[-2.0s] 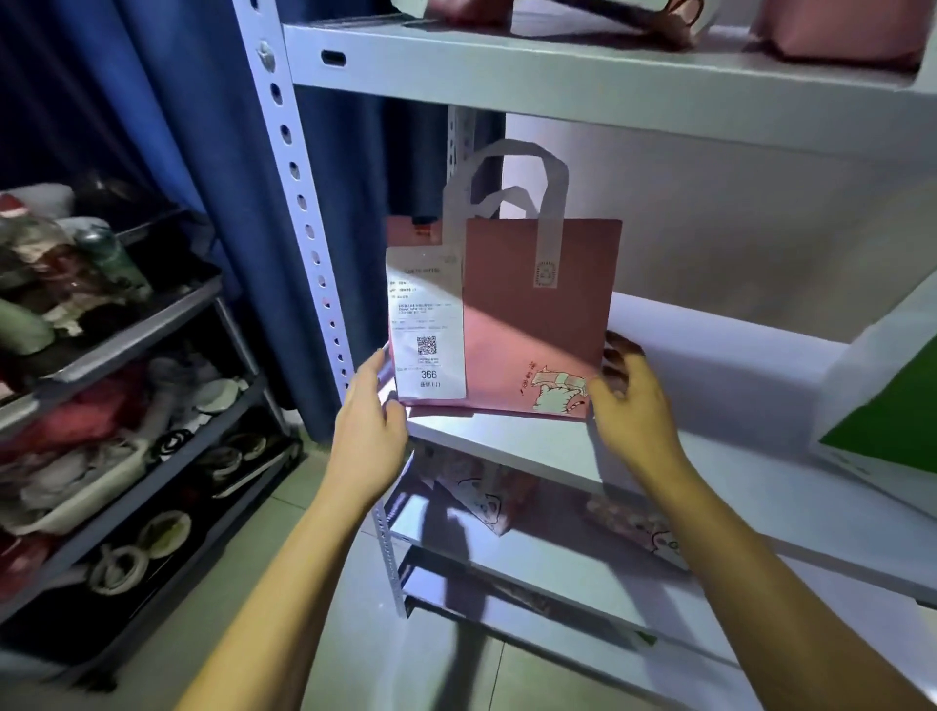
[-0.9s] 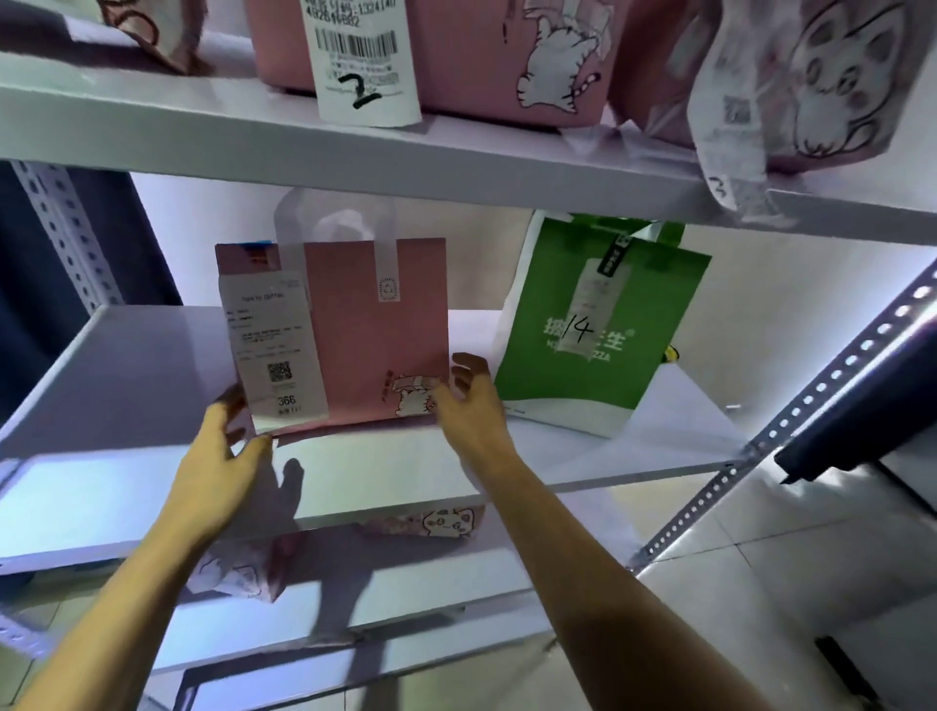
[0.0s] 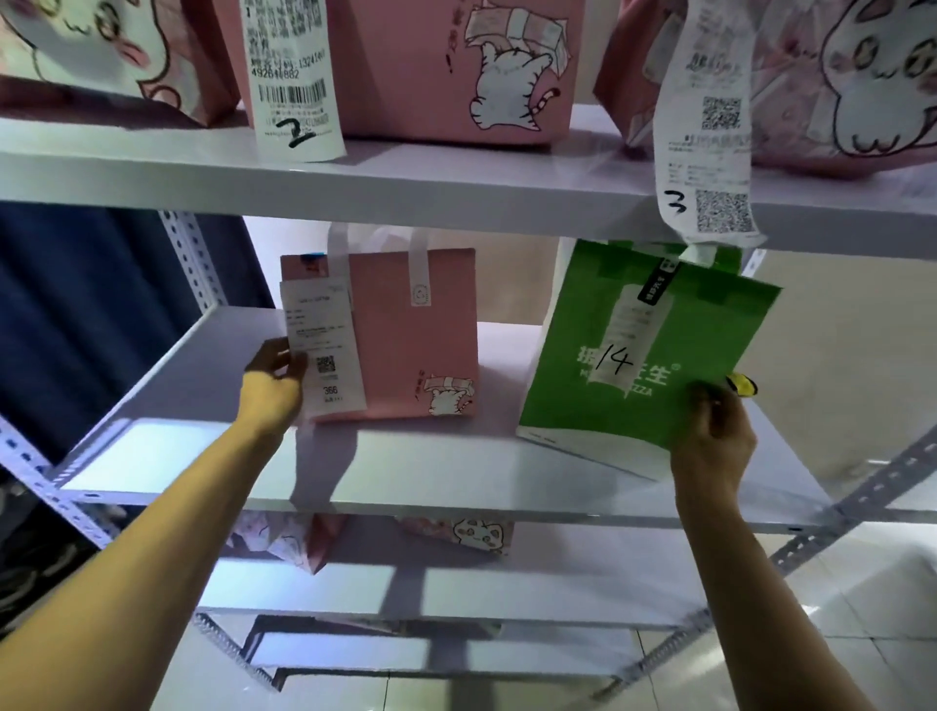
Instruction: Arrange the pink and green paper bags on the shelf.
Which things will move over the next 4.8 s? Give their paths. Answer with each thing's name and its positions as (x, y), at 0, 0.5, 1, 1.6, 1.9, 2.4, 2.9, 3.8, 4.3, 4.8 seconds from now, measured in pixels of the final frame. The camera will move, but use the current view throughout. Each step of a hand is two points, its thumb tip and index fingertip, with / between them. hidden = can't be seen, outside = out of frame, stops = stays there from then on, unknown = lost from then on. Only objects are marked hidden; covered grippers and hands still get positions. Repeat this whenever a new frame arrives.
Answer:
plain pink bag with receipt 366: (384, 336) (496, 344) (507, 346) (483, 346) stops
green pizza bag marked 14: (641, 359) (747, 422) (824, 480) (754, 526) (601, 554) (252, 470) (217, 376) (208, 326) stops
left hand: (302, 358)/(308, 347) (405, 362)/(413, 362) (435, 392)/(419, 369) (576, 578)/(584, 520) (435, 610)/(452, 554) (123, 555)/(102, 519) (109, 449)/(119, 416) (141, 400)/(138, 374) (134, 426)/(125, 378) (283, 446)/(302, 399)
right hand: (707, 403)/(693, 388) (830, 475)/(806, 459) (925, 552)/(894, 535) (851, 584)/(827, 569) (717, 612)/(691, 591) (352, 489)/(321, 481) (293, 393)/(267, 393) (276, 359)/(269, 348) (285, 407)/(298, 372) (479, 425)/(483, 394)

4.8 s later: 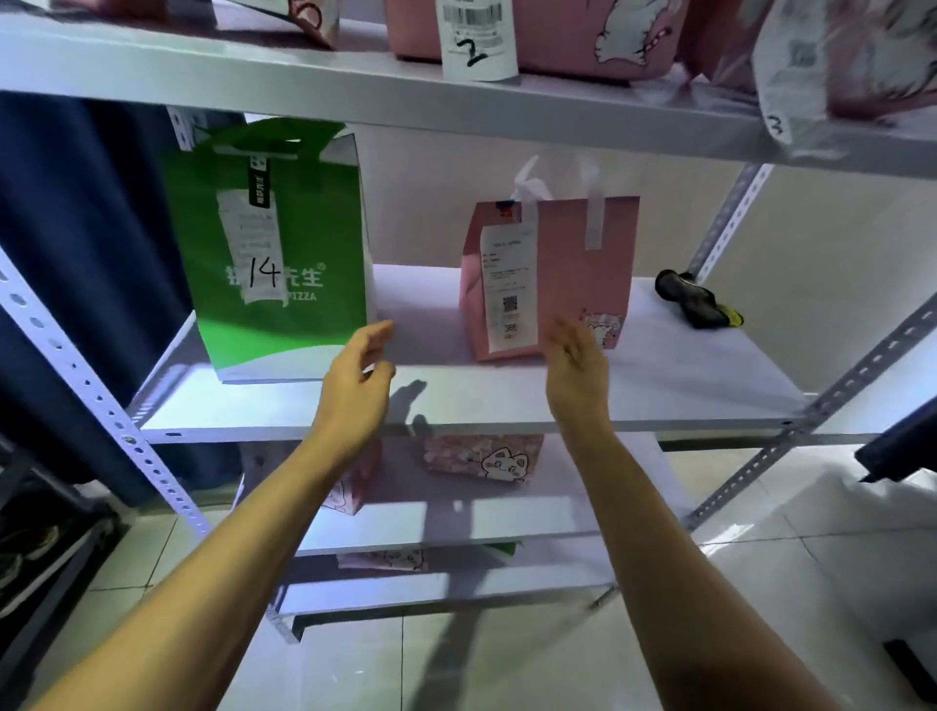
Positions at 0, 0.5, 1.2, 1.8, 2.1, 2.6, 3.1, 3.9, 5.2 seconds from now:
plain pink bag with receipt 366: (552, 279) (541, 280) (607, 303) (625, 303) stops
left hand: (386, 367)/(397, 325) (482, 337)/(467, 306) (588, 368)/(571, 330) (613, 383)/(597, 351) (592, 439)/(590, 409) (531, 573)/(537, 539) (473, 668)/(476, 638) (470, 622)/(476, 606) (396, 580)/(402, 566)
right hand: (557, 342)/(557, 316) (624, 318)/(640, 296) (714, 357)/(721, 332) (751, 374)/(763, 350) (690, 428)/(693, 397) (585, 529)/(581, 501) (520, 637)/(513, 616) (504, 601)/(497, 592) (413, 557)/(403, 559)

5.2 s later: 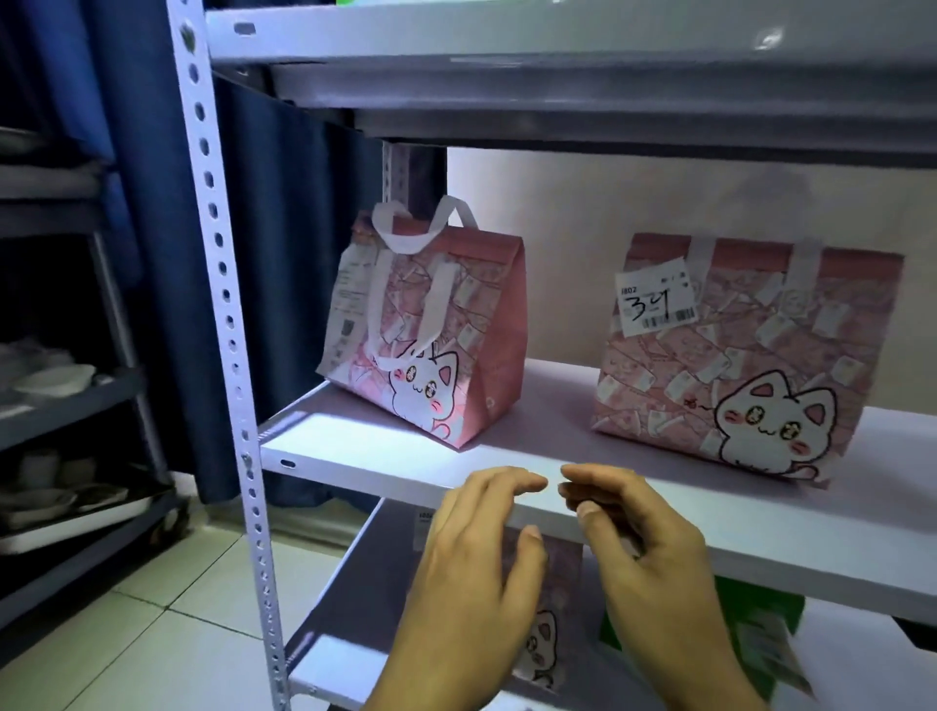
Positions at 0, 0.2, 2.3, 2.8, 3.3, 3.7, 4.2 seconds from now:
pink cat-print bag marked 34: (744, 356) (744, 356) hidden hidden hidden hidden outside
right hand: (578, 505)/(562, 474) (572, 478)/(553, 452) unknown

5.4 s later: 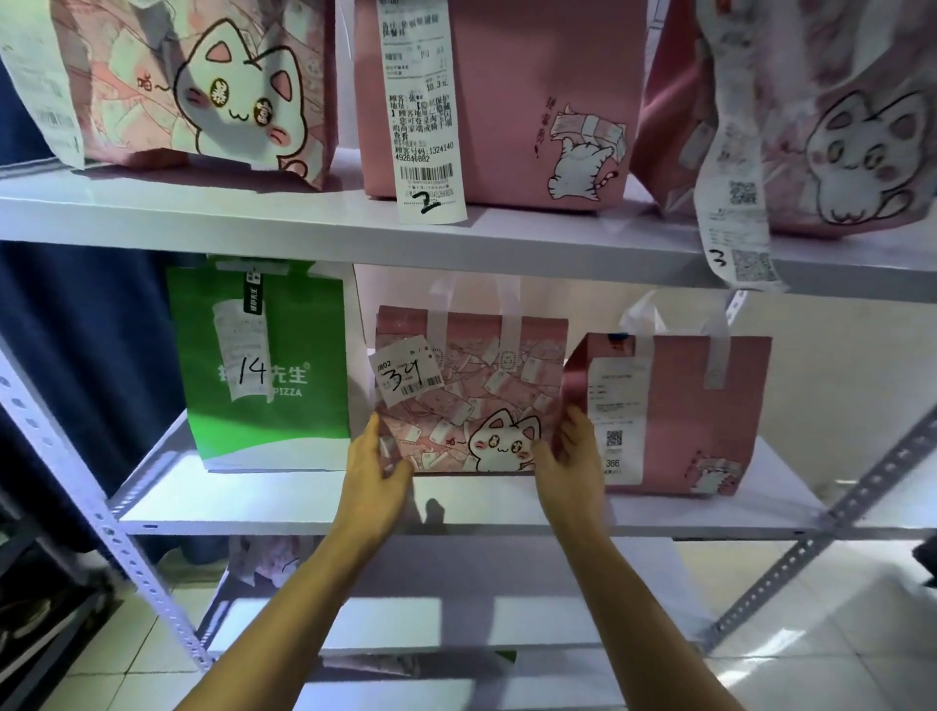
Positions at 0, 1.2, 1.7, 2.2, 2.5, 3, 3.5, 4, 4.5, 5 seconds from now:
plain pink bag with receipt 366: (674, 413) (652, 412) (732, 473) (769, 586) (696, 670) (543, 684) (474, 573) (472, 546) (480, 550) (480, 550)
pink cat-print bag marked 34: (468, 391) (484, 374) stops
pink cat-print bag with receipt 046: (271, 560) (271, 560) (271, 560) (271, 560) (271, 560) (271, 560) (271, 560) (271, 560) (271, 560) (304, 544)
left hand: (404, 460)/(386, 410) (611, 460)/(600, 425) (667, 517)/(668, 496) (704, 698)/(708, 639) outside outside (407, 648)/(411, 601) (408, 608)/(406, 572) (324, 613)/(334, 589) (246, 568)/(246, 549)
right hand: (537, 444)/(559, 408) (761, 441)/(762, 414) (871, 519)/(874, 506) outside outside outside/(620, 674) (523, 595)/(528, 567) (501, 582)/(517, 552) (449, 646)/(462, 615) (344, 606)/(349, 579)

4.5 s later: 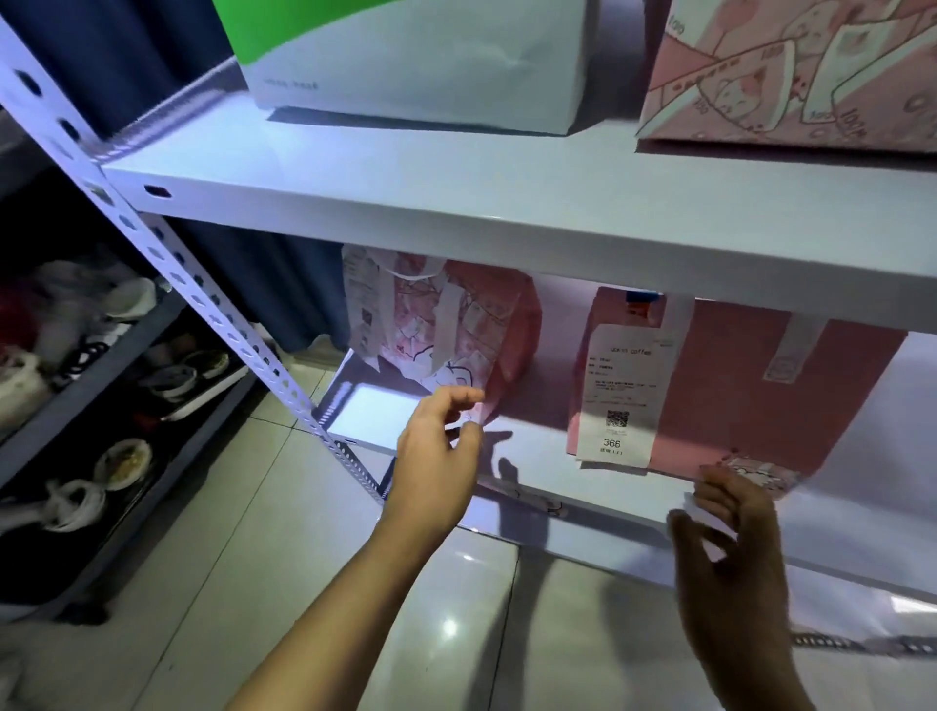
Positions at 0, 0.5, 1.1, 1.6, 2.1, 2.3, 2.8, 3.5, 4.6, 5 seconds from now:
pink cat-print bag with receipt 046: (439, 325) (440, 330) (449, 324) (440, 369) (451, 513) (484, 612) hidden hidden hidden hidden
left hand: (466, 426)/(484, 395) (362, 342)/(362, 319) (356, 329)/(354, 294) (337, 434)/(343, 369) (312, 634)/(295, 546) outside/(267, 661) unknown
right hand: (671, 530)/(704, 490) (497, 424)/(506, 388) (469, 398)/(506, 354) (490, 452)/(524, 389) (551, 630)/(609, 503) outside/(711, 596) unknown

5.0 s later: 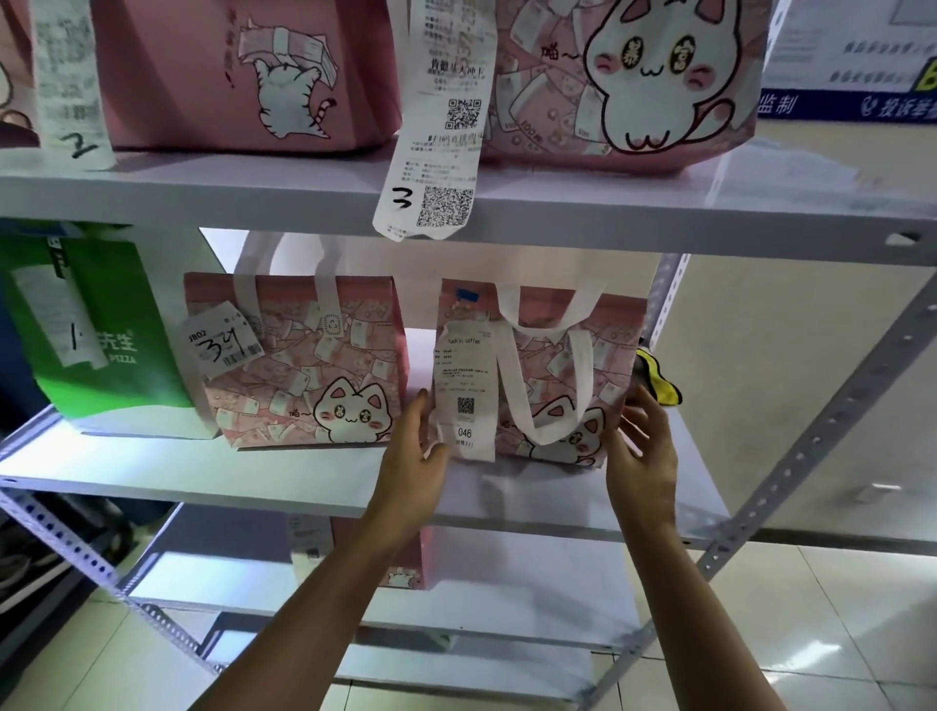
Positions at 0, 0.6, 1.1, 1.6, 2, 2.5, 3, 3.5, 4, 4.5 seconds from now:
pink cat-print bag labelled J8022: hidden (316, 625) (316, 625) (316, 625) (316, 625) (316, 625) (316, 625) (309, 629) (336, 698) outside
left hand: (445, 438)/(438, 390) (347, 512)/(365, 476) (154, 627)/(183, 594) (178, 692)/(202, 662) (256, 706)/(270, 686) (282, 666)/(292, 652) (281, 621)/(278, 618) (273, 650)/(267, 640) (296, 710)/(294, 698) outside
right hand: (606, 417)/(630, 388) (489, 507)/(495, 467) (317, 643)/(330, 602) (296, 692)/(301, 655) (327, 702)/(323, 679) (347, 664)/(339, 653) (346, 625)/(361, 601) (356, 643)/(353, 640) outside outside

